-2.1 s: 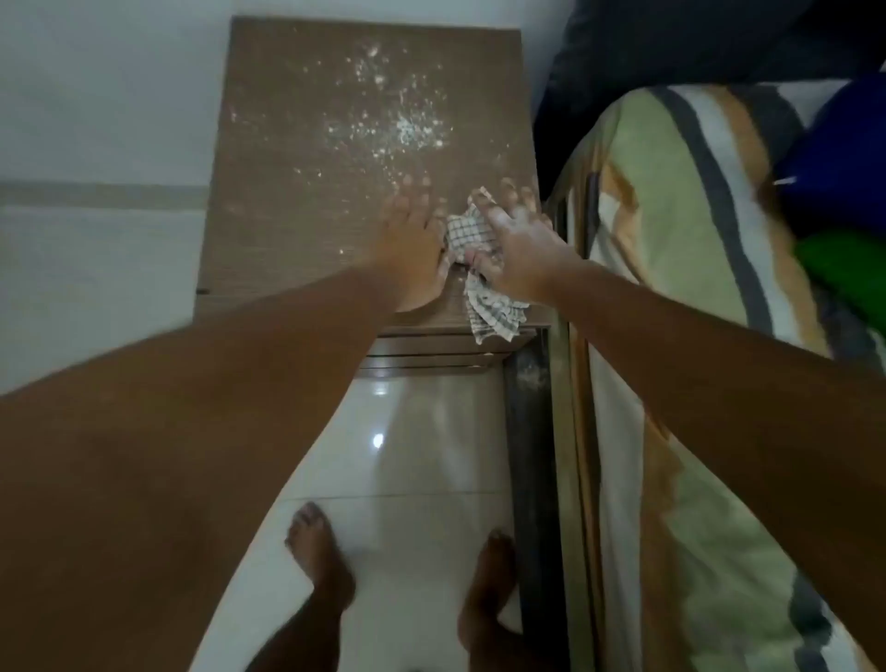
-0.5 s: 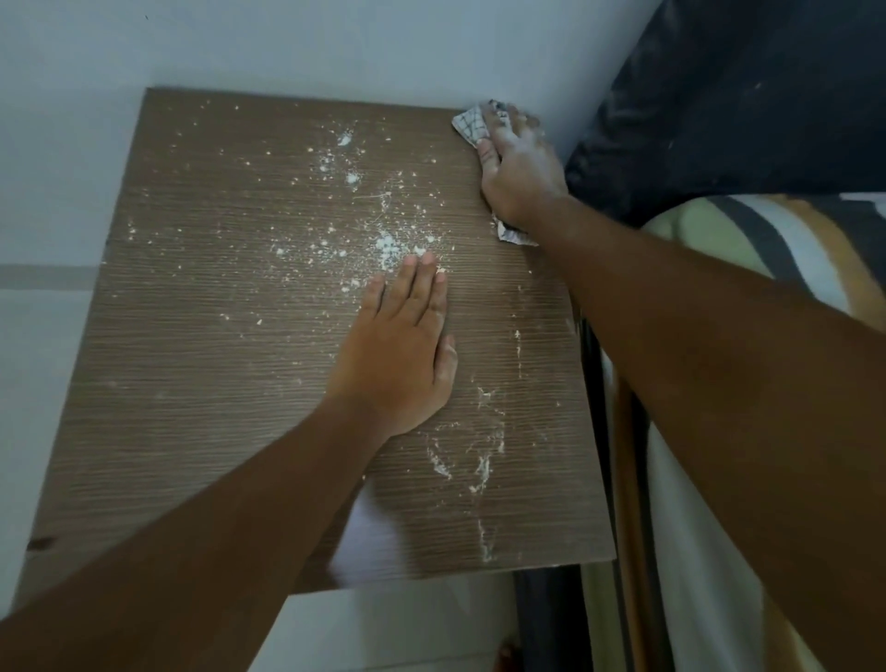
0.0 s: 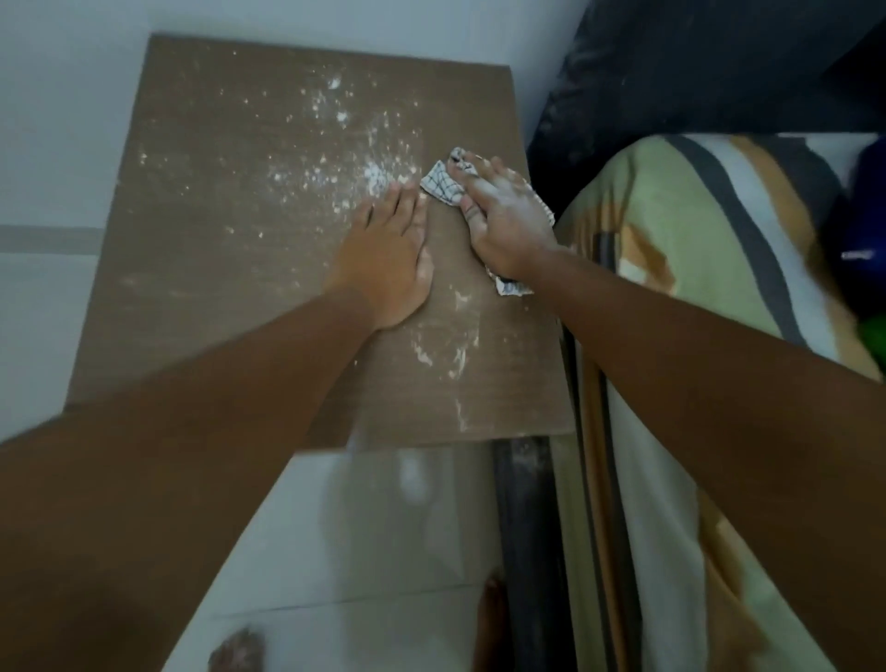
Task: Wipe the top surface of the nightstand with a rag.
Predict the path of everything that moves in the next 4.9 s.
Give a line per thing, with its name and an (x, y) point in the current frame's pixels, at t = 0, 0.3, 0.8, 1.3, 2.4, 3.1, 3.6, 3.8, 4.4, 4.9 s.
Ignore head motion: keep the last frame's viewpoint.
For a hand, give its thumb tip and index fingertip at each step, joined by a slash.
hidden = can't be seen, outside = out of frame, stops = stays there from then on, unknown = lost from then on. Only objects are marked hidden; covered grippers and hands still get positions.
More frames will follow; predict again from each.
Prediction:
white checkered rag: (471, 201) (484, 295) (479, 383) (436, 493) (395, 77) (377, 205) (370, 343) (362, 382) (317, 344) (372, 36)
left hand: (423, 246)/(416, 193) (419, 251)/(415, 200) (418, 251)/(412, 200) (417, 247)/(413, 196) (331, 178)/(319, 131) (322, 189)/(314, 139) (322, 186)/(312, 137) (322, 188)/(311, 140) (316, 180)/(310, 131) (270, 158)/(262, 111)
right hand: (464, 198)/(455, 164) (473, 291)/(456, 254) (482, 401)/(457, 365) (472, 489)/(431, 464) (386, 78)/(396, 51) (374, 217)/(360, 189) (370, 367)/(354, 330) (370, 406)/(347, 372) (333, 341)/(317, 314) (378, 14)/(380, 7)

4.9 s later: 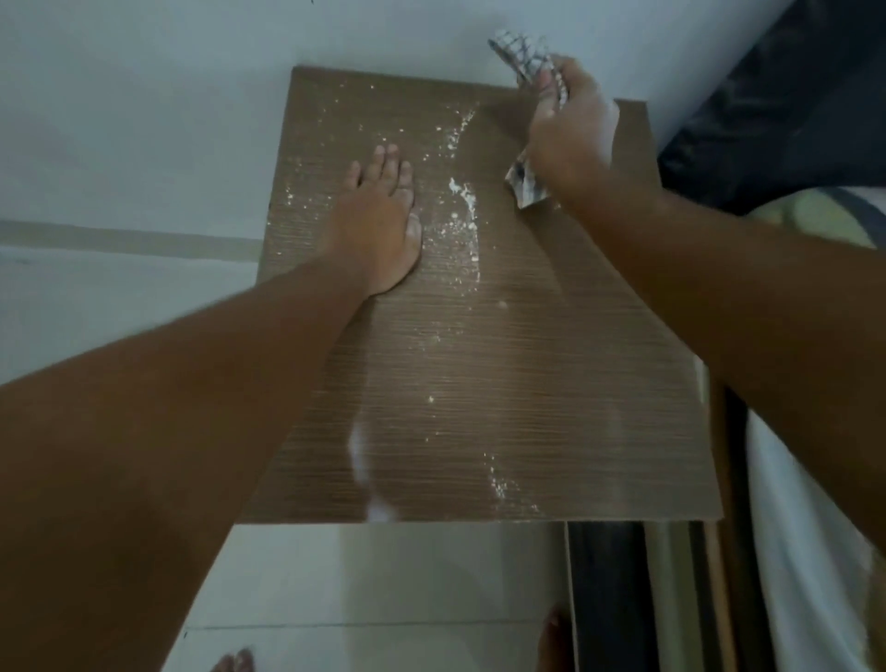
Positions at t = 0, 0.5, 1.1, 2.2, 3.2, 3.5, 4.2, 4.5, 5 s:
white checkered rag: (533, 90) (499, 104) (445, 167) (456, 455) (452, 110) (461, 100) (387, 180) (377, 260) (357, 428)
left hand: (411, 208)/(403, 158) (411, 207)/(402, 155) (408, 209)/(399, 162) (402, 213)/(398, 165) (331, 185)/(328, 138) (331, 182)/(329, 133) (327, 184)/(325, 136) stops
right hand: (549, 72)/(544, 61) (490, 109)/(500, 80) (445, 184)/(433, 157) (471, 478)/(443, 442) (468, 110)/(463, 85) (455, 109)/(466, 84) (386, 202)/(371, 171) (383, 280)/(363, 250) (370, 450)/(337, 426)

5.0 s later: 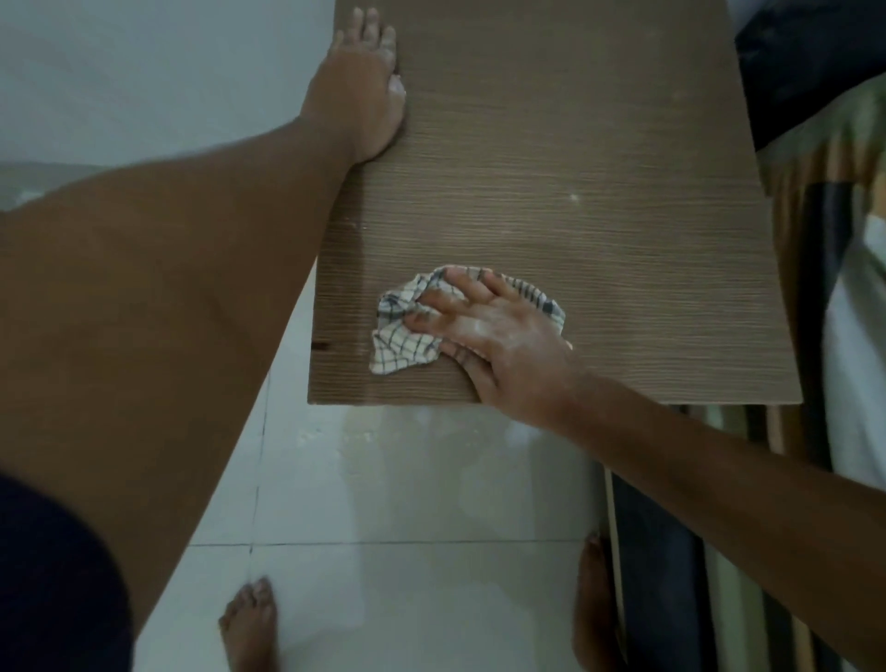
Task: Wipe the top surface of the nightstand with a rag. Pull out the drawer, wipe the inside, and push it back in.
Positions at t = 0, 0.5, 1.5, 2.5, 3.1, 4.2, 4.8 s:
white checkered rag: (436, 316) (403, 447) outside (343, 86) (338, 253) (360, 450) (469, 424)
left hand: (390, 77)/(380, 24) (390, 78)/(385, 24) (324, 45)/(343, 62) (316, 125)/(327, 129) (309, 260)/(333, 253) (289, 410)/(317, 400) (331, 409)/(331, 396)
right hand: (450, 338)/(416, 315) (441, 437)/(403, 431) outside (358, 109)/(335, 77) (353, 276)/(336, 240) (397, 451)/(373, 443) (497, 446)/(499, 414)

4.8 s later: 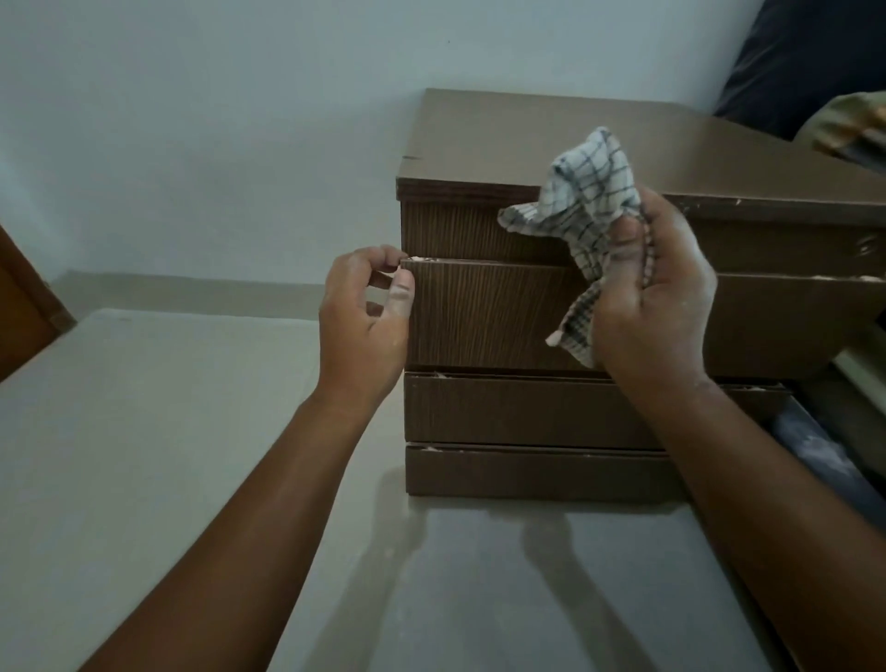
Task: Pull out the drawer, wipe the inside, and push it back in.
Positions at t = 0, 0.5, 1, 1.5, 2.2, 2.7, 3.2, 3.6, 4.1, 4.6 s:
white checkered rag: (584, 222) (412, 266) (415, 272) (617, 283) (885, 291) outside (547, 189) (840, 199) (592, 318) (529, 391)
brown wood-grain drawer: (616, 321) (646, 343) (656, 345) (630, 344) (635, 346) (606, 333) (623, 331) stops
brown wood-grain drawer: (581, 413) (581, 413) (581, 413) (581, 413) (581, 413) (581, 413) (581, 413) (581, 413) (583, 422) (599, 432)
left hand: (400, 273)/(403, 257) (399, 309)/(395, 292) (401, 307)/(399, 280) (403, 294)/(397, 271) (407, 298)/(400, 272) (417, 296)/(399, 256) (417, 305)/(385, 256) (420, 318)/(394, 264) (425, 390)/(416, 374) (418, 404)/(415, 389)
right hand: (630, 219)/(621, 190) (467, 290)/(443, 219) (454, 292)/(438, 257) (661, 300)/(644, 271) outside outside (595, 239)/(593, 151) (844, 258)/outside (638, 352)/(650, 285) (566, 401)/(557, 362)

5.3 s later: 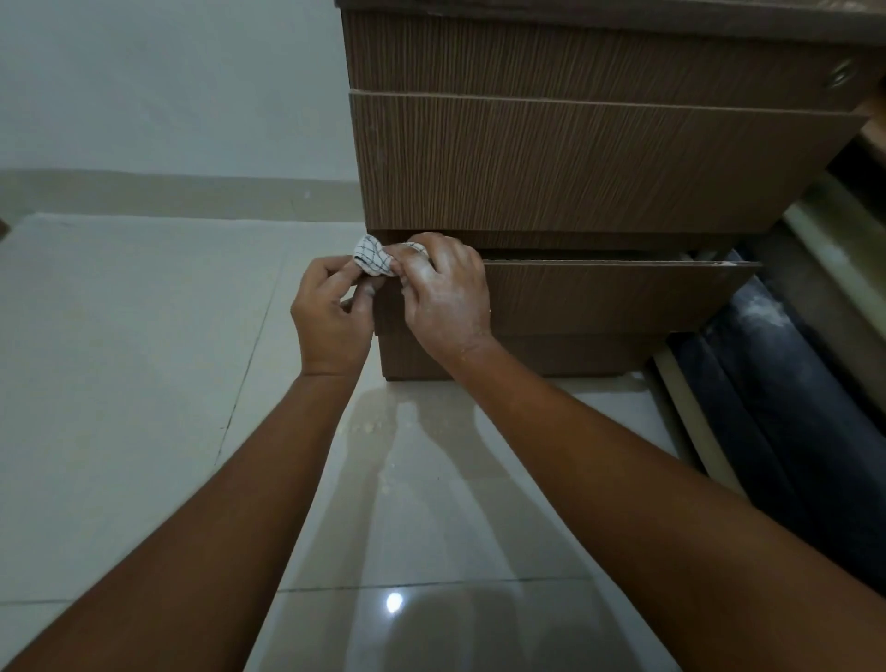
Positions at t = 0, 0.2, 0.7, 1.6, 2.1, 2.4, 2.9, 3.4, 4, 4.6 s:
white checkered rag: (379, 258) (423, 260) (607, 261) (720, 292) (562, 277) (425, 280) (438, 273) (634, 275) (689, 305) (446, 327)
brown wood-grain drawer: (554, 298) (561, 300) (554, 298) (553, 295) (541, 285) stops
left hand: (370, 278)/(365, 260) (378, 285)/(359, 247) (387, 281)/(375, 247) (390, 285)/(375, 243) (384, 276)/(384, 238) (367, 297)/(358, 237) (382, 296)/(357, 237) (383, 304)/(358, 250) (379, 319)/(365, 308) (381, 347)/(382, 334)
right hand: (405, 269)/(400, 251) (452, 278)/(442, 248) (634, 283)/(624, 254) (786, 277)/(773, 259) (598, 260)/(597, 238) (437, 292)/(431, 262) (422, 306)/(417, 267) (610, 277)/(647, 251) (711, 300)/(732, 281) (454, 329)/(450, 292)

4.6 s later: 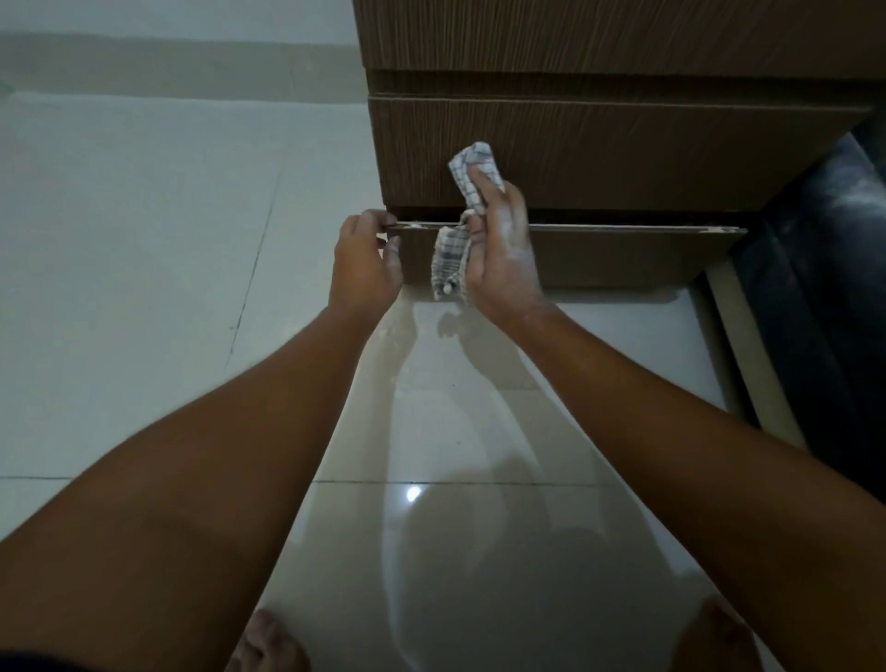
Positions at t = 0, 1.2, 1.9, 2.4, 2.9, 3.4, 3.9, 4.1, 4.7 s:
white checkered rag: (465, 215) (555, 246) (725, 267) (693, 296) (458, 238) (424, 246) (525, 234) (586, 241) (694, 259)
brown wood-grain drawer: (554, 259) (558, 276) (547, 278) (537, 269) (552, 250) stops
left hand: (390, 242)/(392, 227) (382, 275)/(402, 239) (379, 279)/(398, 238) (391, 255)/(358, 208) (390, 248)/(381, 213) (403, 264)/(385, 202) (400, 267)/(377, 208) (399, 269)/(377, 208) (414, 265)/(391, 205)
right hand: (474, 217)/(471, 170) (558, 279)/(557, 239) (734, 270)/(739, 243) (709, 300)/(724, 272) (454, 280)/(456, 223) (430, 286)/(406, 251) (516, 283)/(503, 232) (546, 286)/(577, 227) (673, 258)/(702, 245)

